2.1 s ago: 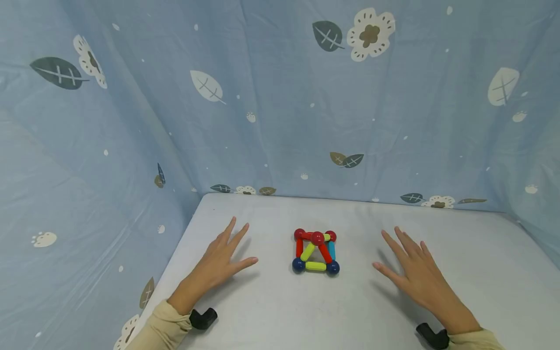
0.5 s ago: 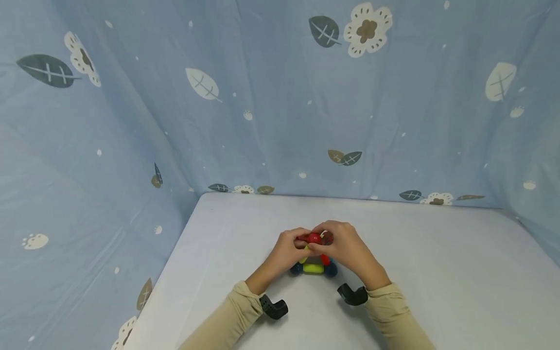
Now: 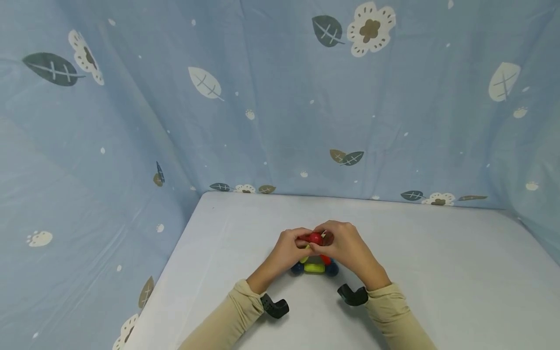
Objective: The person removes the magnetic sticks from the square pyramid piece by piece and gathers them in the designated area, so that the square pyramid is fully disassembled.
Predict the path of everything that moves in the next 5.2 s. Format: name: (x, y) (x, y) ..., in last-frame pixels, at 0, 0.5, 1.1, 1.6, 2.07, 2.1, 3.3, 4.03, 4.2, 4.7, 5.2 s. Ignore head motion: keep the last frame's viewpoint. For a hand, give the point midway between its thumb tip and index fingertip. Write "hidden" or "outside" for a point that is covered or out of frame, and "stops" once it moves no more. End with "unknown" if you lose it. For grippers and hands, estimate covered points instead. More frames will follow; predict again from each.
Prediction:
red magnetic ball: (316, 238) (316, 239) (317, 230) (343, 219) (350, 224) stops
yellow-green magnetic stick: (306, 255) (306, 254) (306, 252) (305, 252) (305, 251) (305, 251) (305, 250) (304, 251) (304, 251) (300, 243) (283, 240)
left hand: (317, 245) (318, 245) (320, 247) (320, 245) (320, 245) (319, 245) (317, 241) (304, 258) (304, 258) (299, 251) (280, 245)
right hand: (311, 244) (312, 244) (313, 233) (342, 219) (351, 225) (351, 225) (323, 252) stops

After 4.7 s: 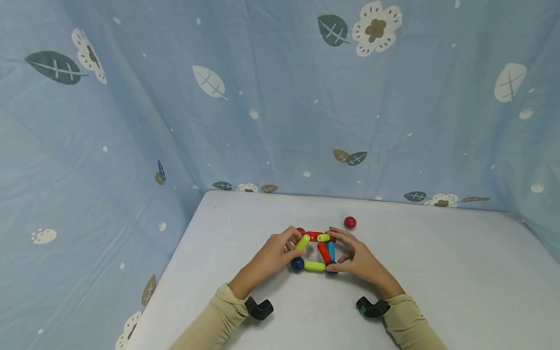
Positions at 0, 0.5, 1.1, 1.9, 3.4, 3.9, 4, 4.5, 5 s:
yellow-green magnetic stick: (303, 243) (286, 239) (250, 238) stops
left hand: (302, 251) (282, 245) (245, 242) (243, 242) (248, 231) (301, 228) (308, 229) (307, 236) (308, 242)

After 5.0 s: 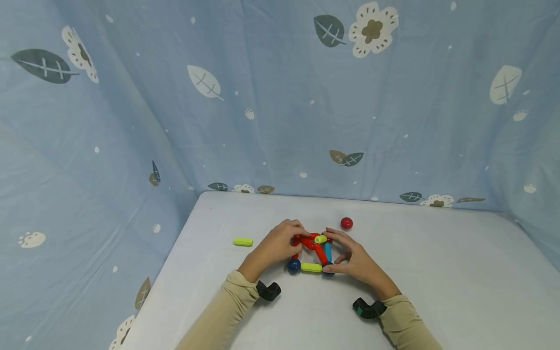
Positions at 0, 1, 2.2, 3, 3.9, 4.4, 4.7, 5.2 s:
red magnetic stick: (306, 241) (303, 232) (298, 230) (266, 238) stops
left hand: (305, 244) (304, 236) (297, 237) (264, 243) (270, 238) (315, 261) (321, 264) (324, 266)

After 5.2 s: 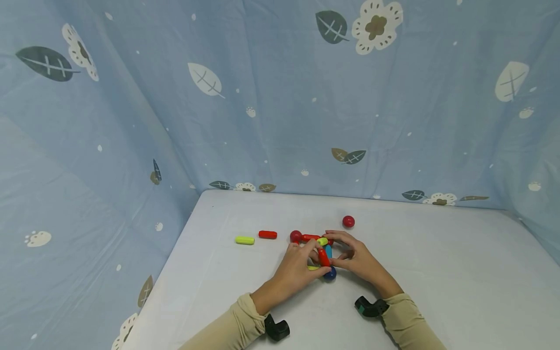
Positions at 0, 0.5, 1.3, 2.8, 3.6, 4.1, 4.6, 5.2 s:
red magnetic stick: (324, 258) (324, 257) (323, 253) (238, 251) (233, 249) stops
left hand: (326, 265) (326, 264) (325, 259) (232, 254) (226, 253) (234, 250) (274, 247) (325, 249)

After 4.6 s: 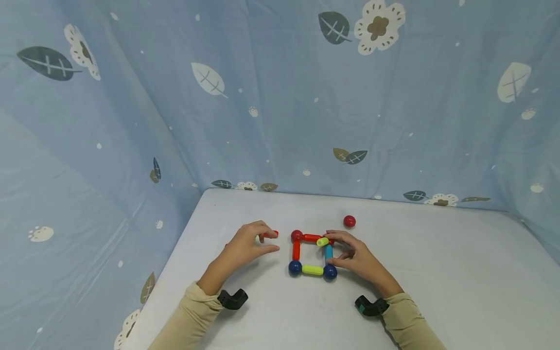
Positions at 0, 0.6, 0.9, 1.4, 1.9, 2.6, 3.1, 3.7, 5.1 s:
yellow-green magnetic stick: (323, 241) (322, 242) (322, 241) (318, 240) (318, 239) (319, 235) (310, 231) (275, 240) (274, 243)
left hand: (275, 246) (326, 248) (325, 245) (322, 244) (320, 243) (321, 237) (309, 235) (275, 245) (276, 246)

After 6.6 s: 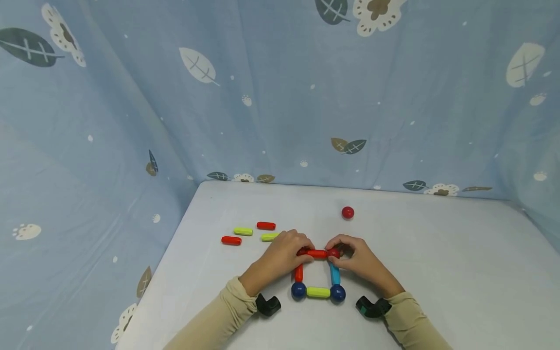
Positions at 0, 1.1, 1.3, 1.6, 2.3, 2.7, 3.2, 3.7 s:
red magnetic stick: (317, 254) (316, 251) (315, 250) (301, 247) (264, 248) stops
left hand: (313, 258) (314, 256) (313, 255) (297, 253) (259, 251) (259, 251) (267, 253) (299, 280)

